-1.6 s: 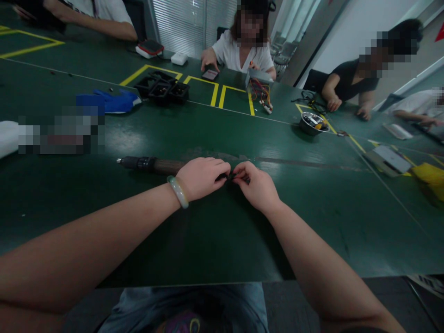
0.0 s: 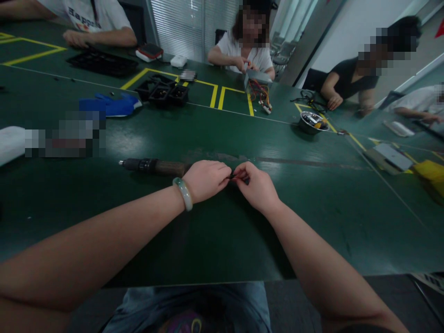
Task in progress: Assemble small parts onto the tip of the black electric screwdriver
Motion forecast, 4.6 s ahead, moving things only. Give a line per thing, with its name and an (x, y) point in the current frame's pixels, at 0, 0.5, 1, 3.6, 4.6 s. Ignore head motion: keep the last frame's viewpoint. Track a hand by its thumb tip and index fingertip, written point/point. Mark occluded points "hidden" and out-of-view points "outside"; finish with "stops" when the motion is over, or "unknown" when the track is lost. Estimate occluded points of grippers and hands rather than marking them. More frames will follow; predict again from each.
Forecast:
black corded electric screwdriver: (175, 168) (177, 169) (178, 168) (353, 186) (225, 176)
left hand: (229, 179)/(227, 178) (230, 180)/(228, 178) (230, 180)/(232, 179) (223, 208)/(229, 211) unknown
right hand: (238, 180)/(235, 174) (238, 180)/(236, 173) (236, 181)/(235, 174) (358, 196)/(383, 193) (239, 186)/(241, 173)

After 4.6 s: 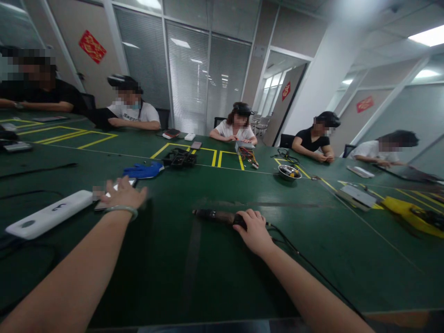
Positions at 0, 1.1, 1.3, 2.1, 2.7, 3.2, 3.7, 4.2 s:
black corded electric screwdriver: (226, 218) (202, 221) (202, 219) (198, 218) (194, 219) (191, 219) (188, 220) (187, 219)
small metal ring part: hidden hidden (251, 209) (240, 227) (240, 237) (233, 231) (229, 235) (229, 235)
right hand: (237, 225)/(238, 215) (271, 221)/(269, 220) (262, 208)/(257, 208) (243, 229)/(239, 226) (245, 233)/(246, 232) (239, 230)/(241, 231) (236, 235)/(238, 234) (235, 235)/(237, 233)

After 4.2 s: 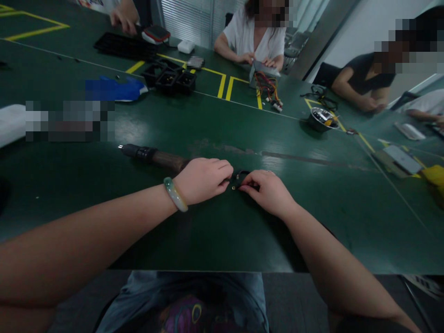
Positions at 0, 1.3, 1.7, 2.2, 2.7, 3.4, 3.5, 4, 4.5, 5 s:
right hand: (242, 188)/(244, 187) (237, 181)/(240, 183) (237, 183)/(239, 183) (238, 183)/(239, 183) (237, 182)/(239, 183) (236, 182)/(237, 183) (236, 182)/(237, 183) (236, 182)/(238, 183) (236, 182)/(236, 185) (235, 182)/(234, 185)

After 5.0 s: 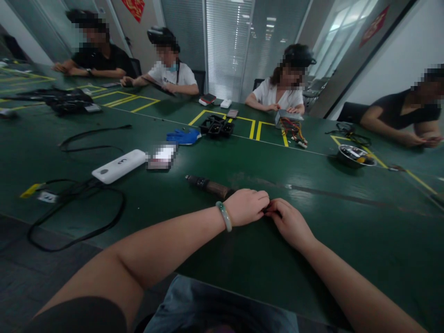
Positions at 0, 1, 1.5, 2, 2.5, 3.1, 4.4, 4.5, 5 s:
black corded electric screwdriver: (225, 192) (429, 239) (429, 239) (326, 204) (284, 190) (243, 197) (235, 195) (234, 191) (236, 191)
small metal ring part: hidden hidden hidden hidden hidden hidden (329, 188) (313, 190) (279, 211)
left hand: (265, 213)/(266, 207) (265, 241)/(276, 247) (265, 240)/(279, 246) (266, 240)/(281, 245) (272, 220)/(292, 202) (272, 217)/(279, 191) (261, 207)/(267, 198) (259, 200)/(267, 191) (267, 202)/(270, 189)

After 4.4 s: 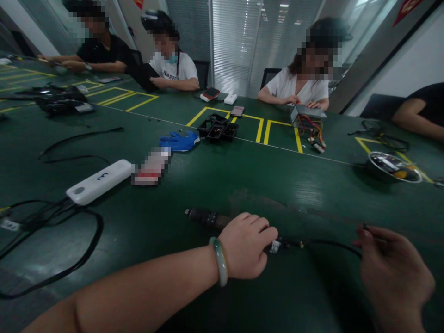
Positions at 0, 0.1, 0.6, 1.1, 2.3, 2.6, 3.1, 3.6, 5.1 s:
black corded electric screwdriver: (234, 228) (233, 223) (234, 226) (220, 233) (219, 229) (219, 229) (219, 229) (218, 229) outside
small metal ring part: (365, 226) (340, 224) (292, 253) (285, 261) (279, 254) (284, 250) (280, 250) (280, 246) hidden
left hand: (268, 251)/(277, 237) (266, 241)/(277, 227) (276, 244)/(281, 225) (265, 252)/(279, 246) (276, 249)/(275, 244) (276, 249)/(276, 244) (277, 250)/(274, 245) (277, 249)/(274, 246) (281, 325)/(296, 317)
right hand: (361, 230)/(363, 226) (342, 229)/(341, 226) (302, 261)/(302, 260) (293, 268)/(294, 265) (286, 256)/(288, 257) (290, 255)/(294, 258) (284, 253)/(287, 256) (285, 247)/(286, 246) outside

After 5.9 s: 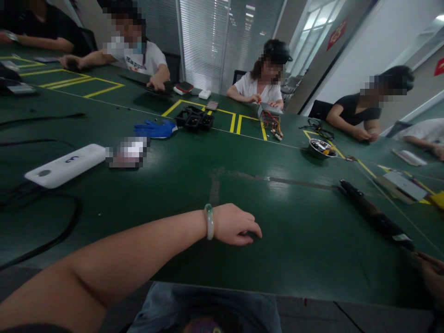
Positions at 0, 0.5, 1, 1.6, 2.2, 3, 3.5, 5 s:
black corded electric screwdriver: (362, 208) (367, 209) (313, 188) (223, 191) (218, 190) (213, 188) stops
left hand: (252, 243)/(261, 238) (251, 243)/(262, 237) (254, 239)/(261, 232) (257, 204)/(255, 181) (248, 201)/(251, 187) (250, 207)/(254, 202) (250, 209)/(252, 204) (250, 204)/(250, 202)

